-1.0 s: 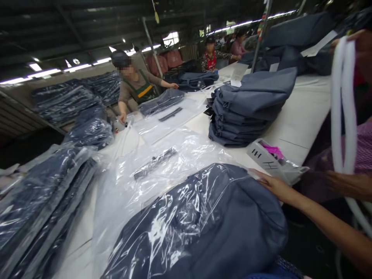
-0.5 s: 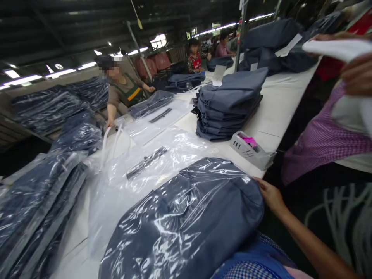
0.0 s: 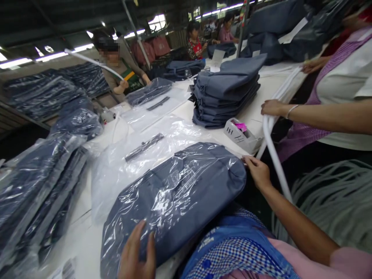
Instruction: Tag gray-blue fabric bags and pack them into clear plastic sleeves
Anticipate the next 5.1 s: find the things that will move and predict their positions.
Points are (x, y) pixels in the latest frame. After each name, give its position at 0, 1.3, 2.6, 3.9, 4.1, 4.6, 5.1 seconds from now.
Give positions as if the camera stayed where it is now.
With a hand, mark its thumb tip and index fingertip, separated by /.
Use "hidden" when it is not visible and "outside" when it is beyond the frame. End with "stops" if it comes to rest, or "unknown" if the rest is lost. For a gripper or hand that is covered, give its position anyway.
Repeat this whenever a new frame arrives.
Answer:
gray-blue fabric bag: (174, 203) (172, 198) (158, 182) (173, 170) (175, 169) (165, 169) (157, 176)
clear plastic sleeve: (169, 200) (168, 197) (161, 188) (177, 177) (178, 179) (170, 181) (165, 192)
left hand: (150, 237)/(143, 222) (180, 214)/(184, 188) (172, 183)/(175, 162) (113, 244)/(95, 232) (103, 239)/(91, 235) unknown
right hand: (246, 158)/(243, 157) (212, 228)/(190, 207) (200, 186)/(199, 190) (174, 200)/(172, 211) (160, 208)/(161, 211) (154, 205)/(157, 204) (181, 187)/(182, 187)

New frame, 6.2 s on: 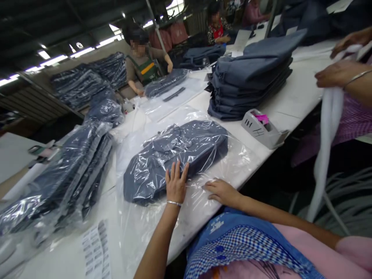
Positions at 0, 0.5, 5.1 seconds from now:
gray-blue fabric bag: (174, 159) (184, 165) (184, 165)
clear plastic sleeve: (180, 174) (183, 175) (200, 194)
left hand: (184, 179)/(188, 164) (186, 178)/(190, 166) outside/(113, 256)
right hand: (208, 198)/(202, 189) (217, 202)/(213, 208) outside/(139, 262)

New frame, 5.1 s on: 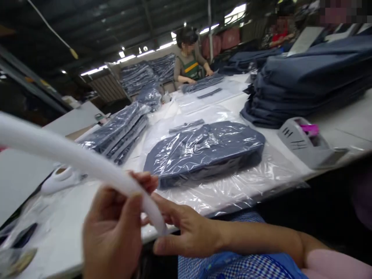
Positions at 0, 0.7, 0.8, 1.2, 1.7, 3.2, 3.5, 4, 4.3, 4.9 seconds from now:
gray-blue fabric bag: (205, 153) (205, 153) (205, 153) (205, 153) (202, 152) (207, 152) (200, 153) (198, 153) (198, 151) (198, 156)
clear plastic sleeve: (209, 167) (201, 171) (201, 172) (200, 170) (204, 169) (207, 167) (200, 166) (200, 167) (199, 165) (202, 169)
white foam tube: (87, 163) (301, 153) (300, 161) (278, 181) (260, 214) (221, 183) (198, 177) (201, 166) (204, 162) hidden
left hand: (130, 198)/(128, 178) (214, 189)/(216, 189) (214, 189)/(214, 183) (209, 183)/(211, 184) (206, 175)/(208, 152) (193, 162)/(199, 151) (191, 161)/(197, 150) (192, 161)/(198, 150) (193, 161)/(198, 151) (194, 186)/(201, 172)
right hand: (151, 255)/(142, 199) (343, 207)/(321, 197) (335, 211)/(315, 202) (323, 222)/(304, 210) (294, 230)/(277, 216) (207, 186)/(202, 181) (186, 183)/(186, 178) (199, 168)/(196, 166) (205, 166)/(201, 163) (214, 188)/(208, 186)

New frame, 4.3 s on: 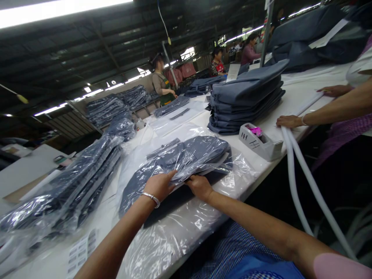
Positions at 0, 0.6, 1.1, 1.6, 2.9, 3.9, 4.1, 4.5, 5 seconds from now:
gray-blue fabric bag: (176, 172) (178, 177) (178, 172) (178, 174) (175, 177) (177, 175) (177, 175) (181, 170) (189, 167)
clear plastic sleeve: (180, 186) (183, 190) (182, 185) (181, 185) (178, 189) (176, 183) (178, 178) (182, 174) (189, 170)
left hand: (172, 184)/(176, 172) (180, 210)/(184, 192) (173, 197)/(170, 186) (172, 215)/(166, 196) (174, 218)/(166, 195) unknown
right hand: (187, 185)/(183, 183) (197, 206)/(191, 206) (201, 183)/(196, 172) (215, 181)/(208, 168) (248, 200)/(236, 200) (213, 188)/(207, 191) (199, 176)/(198, 178) (194, 172)/(199, 176) (195, 172)/(200, 176)

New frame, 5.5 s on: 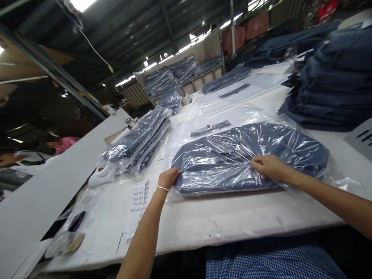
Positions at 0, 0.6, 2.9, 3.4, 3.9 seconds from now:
gray-blue fabric bag: (245, 159) (234, 159) (227, 159) stops
clear plastic sleeve: (245, 161) (234, 162) (227, 161) stops
left hand: (182, 171)/(178, 175) (202, 182)/(201, 174) unknown
right hand: (253, 164)/(260, 171) (253, 165)/(257, 171) (362, 144)/(365, 145) (343, 134)/(345, 138) (329, 140)/(332, 144)

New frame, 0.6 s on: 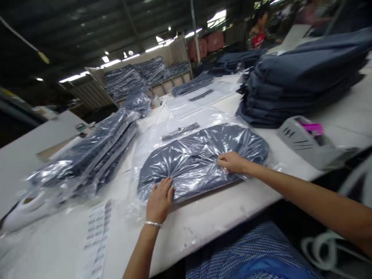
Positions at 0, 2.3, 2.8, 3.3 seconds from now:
gray-blue fabric bag: (201, 161) (193, 163) stops
right hand: (219, 164)/(223, 169) (285, 138)/(287, 139) (274, 131)/(276, 134) (268, 136)/(270, 139)

